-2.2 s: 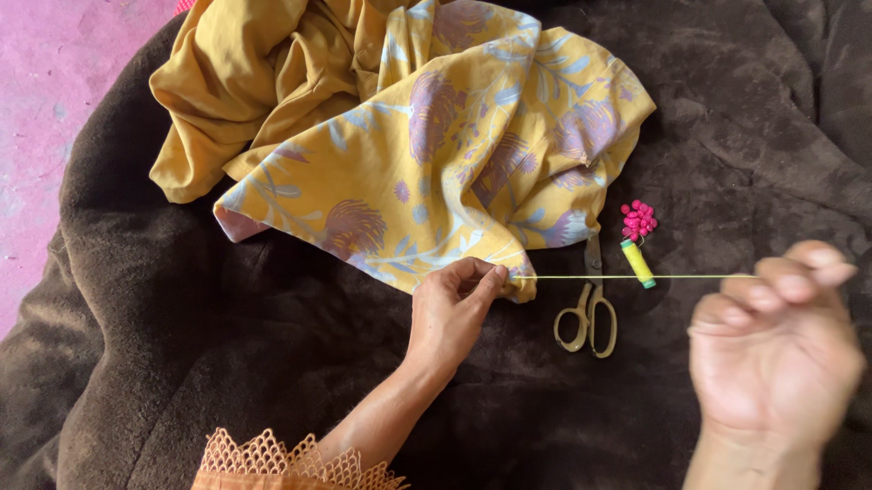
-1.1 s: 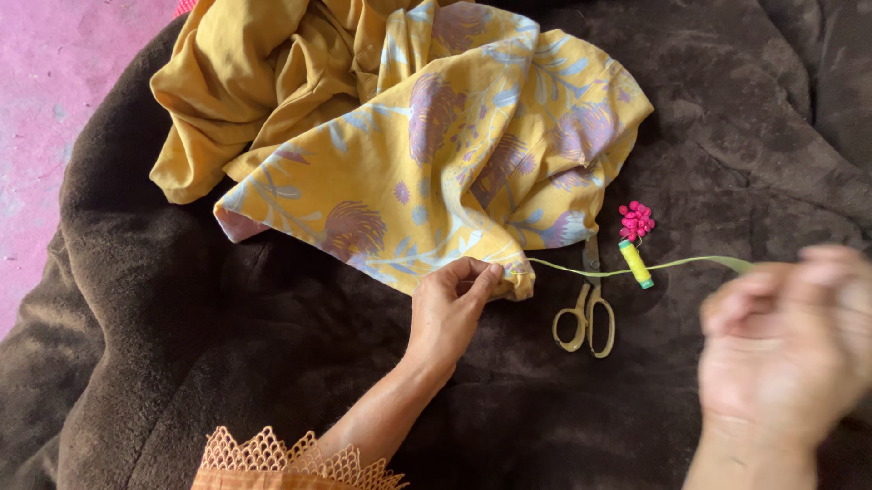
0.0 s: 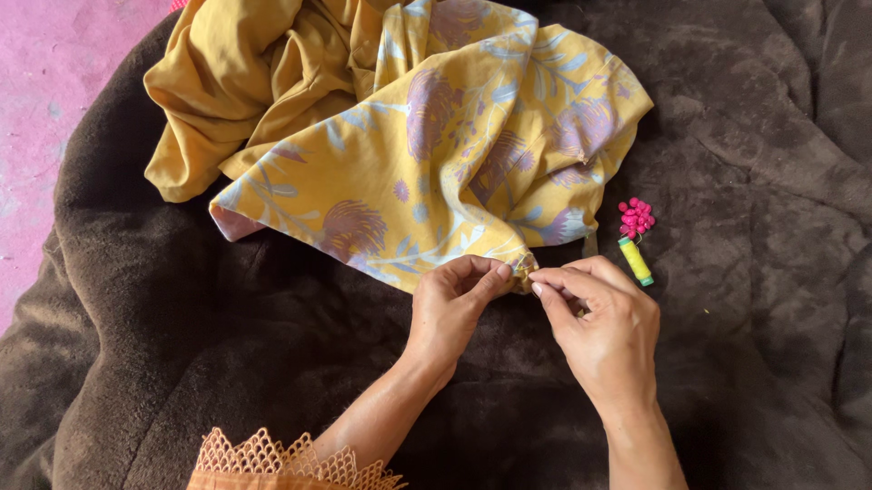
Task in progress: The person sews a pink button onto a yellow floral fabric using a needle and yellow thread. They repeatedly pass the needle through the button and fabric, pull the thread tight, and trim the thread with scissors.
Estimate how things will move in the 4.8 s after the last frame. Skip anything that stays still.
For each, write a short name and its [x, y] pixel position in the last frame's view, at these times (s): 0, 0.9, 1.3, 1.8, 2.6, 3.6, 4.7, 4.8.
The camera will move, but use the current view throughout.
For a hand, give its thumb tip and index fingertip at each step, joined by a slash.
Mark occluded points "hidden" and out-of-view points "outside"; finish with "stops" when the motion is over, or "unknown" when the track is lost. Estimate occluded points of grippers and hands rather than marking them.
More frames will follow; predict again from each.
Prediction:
yellow floral fabric: [452, 154] [454, 154] [452, 169] [439, 203] [432, 209] [450, 197] stops
needle with yellow thread: [526, 274] [525, 273] [529, 278] [533, 327] [517, 343] [513, 317] stops
left hand: [506, 269]/[510, 272] [508, 274]/[507, 277] [513, 281]/[512, 283] [518, 338]/[511, 336] [493, 320]/[485, 323] [488, 317]/[484, 316] [495, 317]/[502, 309] [494, 318]/[501, 311]
right hand: [539, 282]/[539, 266] [540, 284]/[536, 268] [544, 292]/[542, 278] [548, 330]/[531, 321] [536, 365]/[528, 347] [536, 329]/[528, 309] stops

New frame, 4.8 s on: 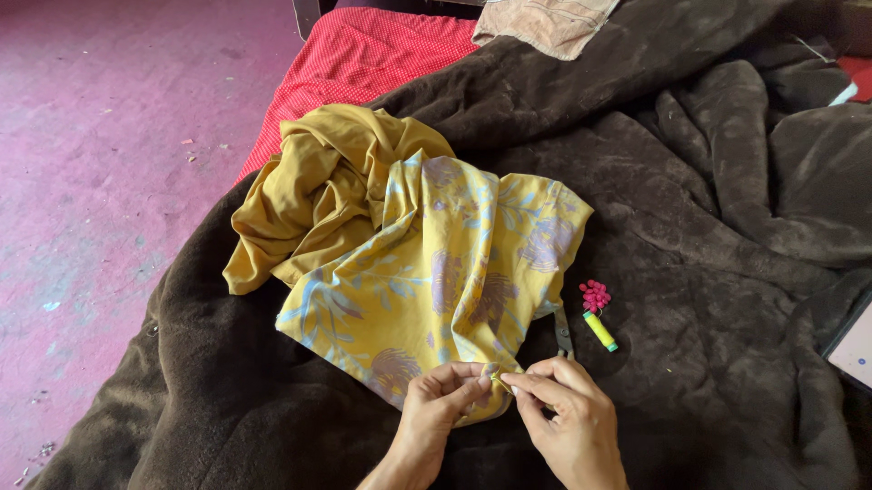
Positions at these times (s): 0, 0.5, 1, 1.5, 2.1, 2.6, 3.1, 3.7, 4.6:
needle with yellow thread: [497, 376] [498, 378] [503, 383] [507, 386] [493, 383] [568, 360] [555, 364] [501, 367] [504, 371]
left hand: [484, 379]/[492, 374] [487, 382]/[492, 373] [491, 388]/[496, 381] [495, 392]/[499, 391] [489, 387]/[494, 385] [489, 380]/[493, 379] [485, 376]/[489, 374] stops
right hand: [516, 387]/[508, 369] [520, 387]/[510, 368] [525, 385]/[513, 373] [521, 384]/[516, 374] [492, 392]/[492, 381] [629, 346]/[624, 340] [621, 348]/[622, 339] [520, 378]/[517, 366] [522, 372]/[515, 358]

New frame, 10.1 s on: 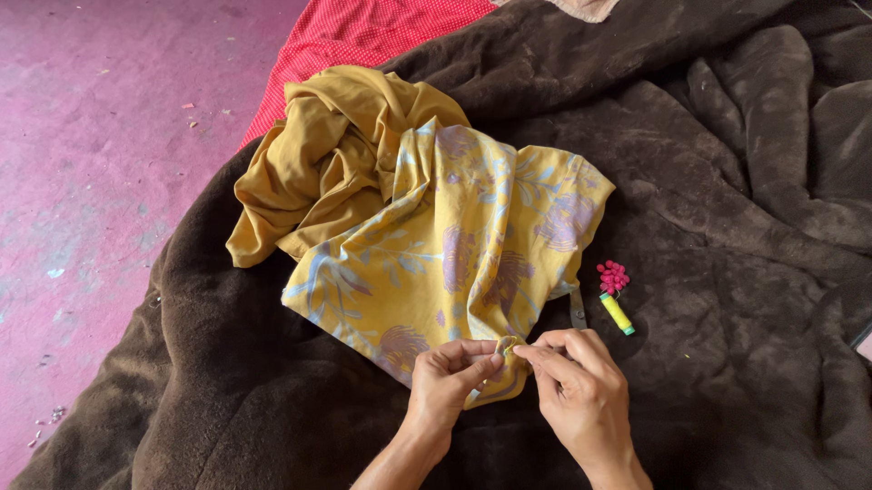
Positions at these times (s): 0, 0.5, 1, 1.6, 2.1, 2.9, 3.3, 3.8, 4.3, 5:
needle with yellow thread: [510, 347] [510, 349] [511, 349] [512, 354] [504, 354] [552, 391] [516, 358] [517, 356] [514, 355] [577, 337]
left hand: [497, 358]/[500, 350] [499, 362]/[501, 349] [499, 362]/[499, 351] [499, 363]/[500, 354] [499, 361]/[500, 352] [489, 349]/[492, 338] [490, 349]/[494, 340] [495, 356]/[498, 345] [497, 358]/[495, 345] [483, 369]/[507, 349]
right hand: [534, 354]/[520, 342] [533, 354]/[517, 344] [535, 359]/[520, 343] [527, 359]/[521, 348] [512, 364]/[507, 349] [653, 436]/[649, 439] [533, 360]/[530, 347] [536, 344]/[536, 309] [537, 339]/[524, 339] [698, 320]/[691, 320]

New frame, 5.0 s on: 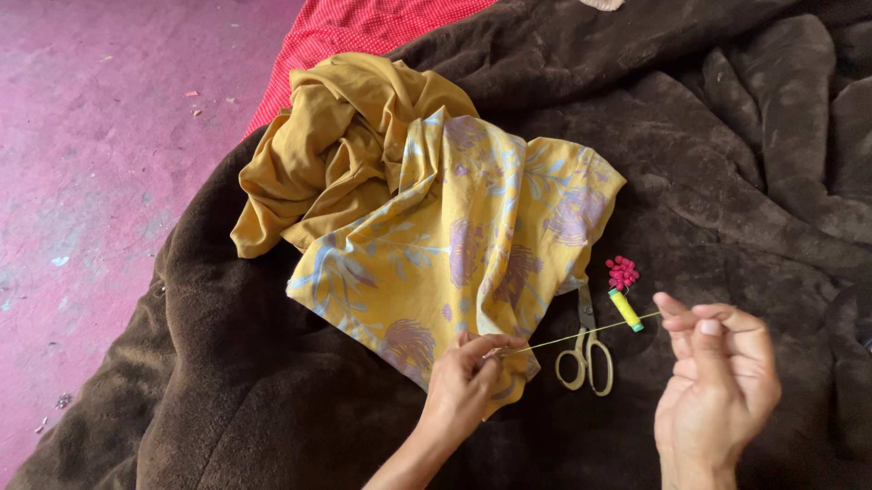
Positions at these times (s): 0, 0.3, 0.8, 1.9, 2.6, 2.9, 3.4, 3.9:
needle with yellow thread: [583, 333] [593, 335] [561, 322] [509, 320] [448, 317] [427, 299] [426, 286] [429, 285]
scissors with brass handles: [587, 331] [587, 331] [587, 331] [580, 331] [594, 344] [514, 376] [483, 392] [488, 380]
left hand: [489, 366]/[512, 346] [502, 376]/[510, 377] [482, 359]/[488, 346] [469, 321]/[483, 336] [437, 300]/[455, 305] [412, 284]/[428, 284] [409, 270]/[424, 270] [415, 273]/[433, 276]
right hand: [705, 317]/[697, 317] [708, 313]/[699, 313] [652, 293]/[646, 287] [574, 340]/[586, 329] [609, 363]/[597, 395] [577, 401]/[549, 445] [540, 431]/[508, 425] [539, 398]/[531, 446]

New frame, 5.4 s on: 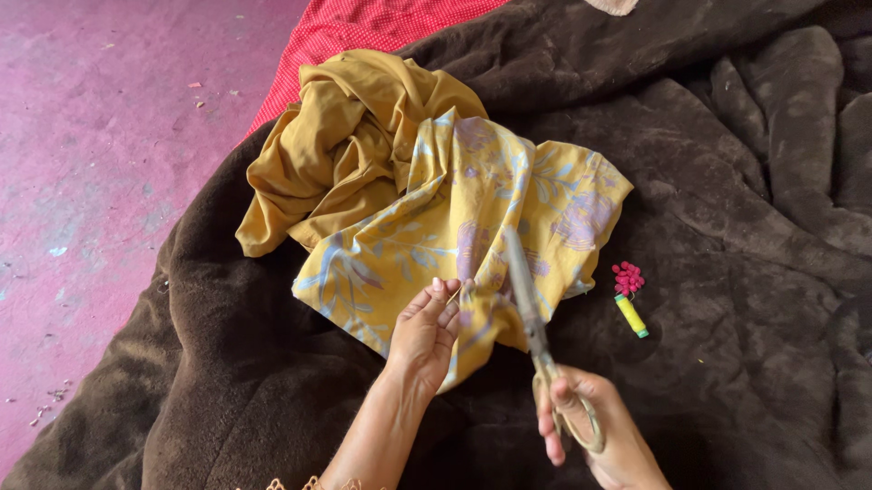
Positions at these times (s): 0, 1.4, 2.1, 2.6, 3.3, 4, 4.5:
needle with yellow thread: [454, 293] [516, 311] [529, 343] [539, 333] [549, 315] [536, 324] [536, 360]
scissors with brass handles: [541, 351] [605, 314] stops
left hand: [437, 281]/[453, 285] [422, 275]/[438, 282] [524, 337]/[521, 309] [506, 331]/[512, 342] [472, 306]/[477, 305] [457, 300]/[459, 310] [450, 292]/[447, 286]
right hand: [557, 378]/[545, 410] [563, 338]/[564, 328] [537, 347]/[542, 334] [581, 333]/[586, 336] [654, 323]/[646, 322] [637, 321]/[632, 320] [574, 336]/[568, 340]

